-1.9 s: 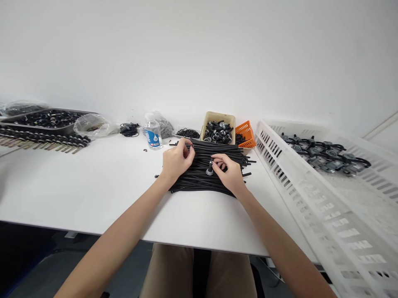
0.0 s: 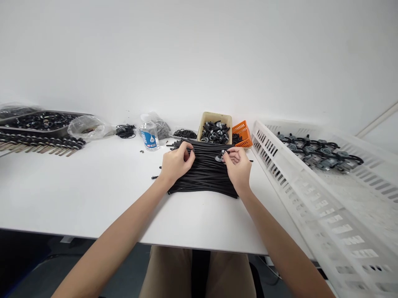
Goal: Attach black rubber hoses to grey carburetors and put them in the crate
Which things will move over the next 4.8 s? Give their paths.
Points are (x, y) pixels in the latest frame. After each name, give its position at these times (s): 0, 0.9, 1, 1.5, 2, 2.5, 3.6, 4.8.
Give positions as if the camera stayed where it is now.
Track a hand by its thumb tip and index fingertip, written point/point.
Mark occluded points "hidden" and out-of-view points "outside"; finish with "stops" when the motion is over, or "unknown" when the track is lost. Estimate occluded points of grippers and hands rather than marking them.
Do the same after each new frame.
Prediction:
small black fitting with round grey metal end: (220, 157) (217, 156) (217, 156) (216, 149) (220, 148) (219, 149) (221, 146) (223, 143)
right hand: (224, 152)/(227, 152) (220, 157)/(225, 142) (219, 158)/(220, 145) (217, 159)/(216, 146) (218, 159)/(221, 141) (220, 158)/(218, 145) (239, 152)/(242, 141) (218, 156)/(221, 139)

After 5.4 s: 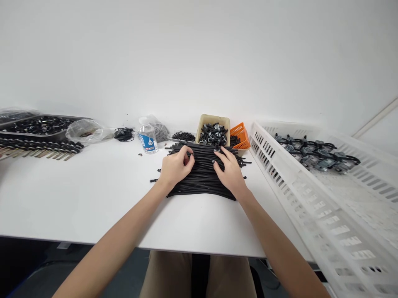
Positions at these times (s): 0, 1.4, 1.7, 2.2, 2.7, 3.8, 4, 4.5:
small black fitting with round grey metal end: (217, 151) (211, 156) (210, 157) (205, 168) (204, 177) (196, 190) (190, 189) (189, 191)
right hand: (216, 161)/(213, 152) (212, 164)/(208, 156) (211, 165)/(208, 154) (210, 166)/(204, 161) (210, 171)/(204, 171) (199, 182)/(192, 180) (197, 184)/(189, 184) (196, 189)/(187, 186)

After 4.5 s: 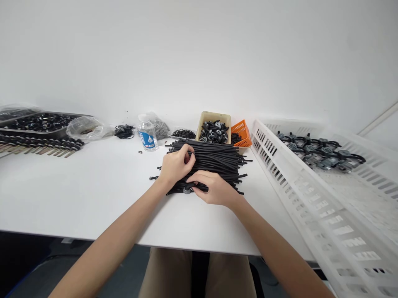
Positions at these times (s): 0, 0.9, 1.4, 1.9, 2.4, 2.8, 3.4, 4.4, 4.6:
small black fitting with round grey metal end: (188, 190) (193, 184) (197, 176) (203, 168) (206, 164) (209, 164) (215, 155) (224, 151) (220, 147)
right hand: (196, 187)/(187, 184) (198, 184)/(192, 183) (202, 176)/(196, 171) (207, 168)/(202, 163) (210, 165)/(205, 160) (210, 165)/(207, 157) (222, 157)/(217, 150) (227, 156)/(223, 146) (225, 157)/(222, 145)

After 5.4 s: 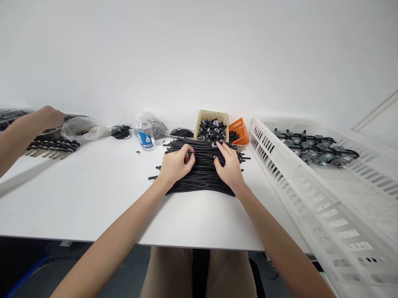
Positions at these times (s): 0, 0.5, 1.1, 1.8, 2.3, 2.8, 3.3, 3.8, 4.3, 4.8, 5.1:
small black fitting with round grey metal end: (215, 145) (214, 152) (215, 156) (207, 168) (201, 174) (199, 189) (194, 187) (192, 191) (196, 185) (200, 178) (201, 172)
right hand: (218, 157)/(216, 142) (216, 157)/(213, 141) (218, 156)/(212, 144) (211, 161)/(202, 154) (203, 170)/(196, 161) (200, 179)/(190, 170) (197, 180)/(190, 172) (195, 185)/(187, 179) (201, 179)/(191, 172) (204, 168)/(198, 166) (207, 163)/(203, 162)

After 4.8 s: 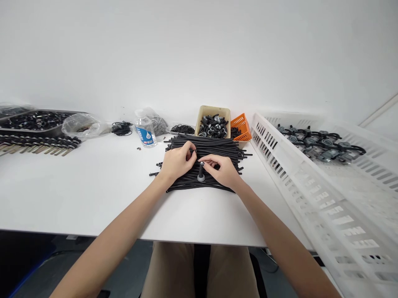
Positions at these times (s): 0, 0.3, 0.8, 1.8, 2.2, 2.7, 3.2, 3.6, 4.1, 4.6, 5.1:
small black fitting with round grey metal end: (201, 175) (202, 168) (210, 159) (213, 153) (218, 146) (221, 146) (221, 144) (220, 142) (219, 141) (214, 144) (213, 141)
right hand: (205, 164)/(198, 162) (208, 160)/(204, 158) (214, 152)/(214, 153) (217, 149)/(218, 149) (222, 146)/(223, 143) (221, 149)/(219, 138) (222, 150)/(225, 132) (222, 150)/(223, 134) (211, 156)/(213, 144) (213, 154)/(213, 140) (209, 158)/(210, 144)

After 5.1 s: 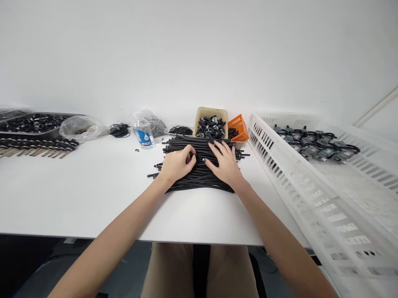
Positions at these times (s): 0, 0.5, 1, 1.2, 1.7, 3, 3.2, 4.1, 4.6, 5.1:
small black fitting with round grey metal end: (211, 142) (206, 148) (205, 152) (202, 156) (202, 158) (203, 158) (202, 156) (202, 159) (202, 160) (204, 153)
left hand: (193, 156)/(194, 155) (194, 156)/(195, 154) (193, 157)/(194, 155) (194, 157)/(194, 155) (197, 162)/(199, 157) (203, 160)/(201, 156) (202, 159)/(200, 154) (202, 162)/(197, 161) (203, 161)/(198, 162) (199, 157)/(199, 152)
right hand: (207, 159)/(208, 145) (207, 159)/(204, 149) (210, 158)/(206, 157) (207, 161)/(205, 160) (205, 162)/(204, 157) (209, 161)/(200, 156) (212, 159)/(203, 152) (202, 160)/(200, 155) (203, 159)/(202, 158) (209, 153)/(202, 148)

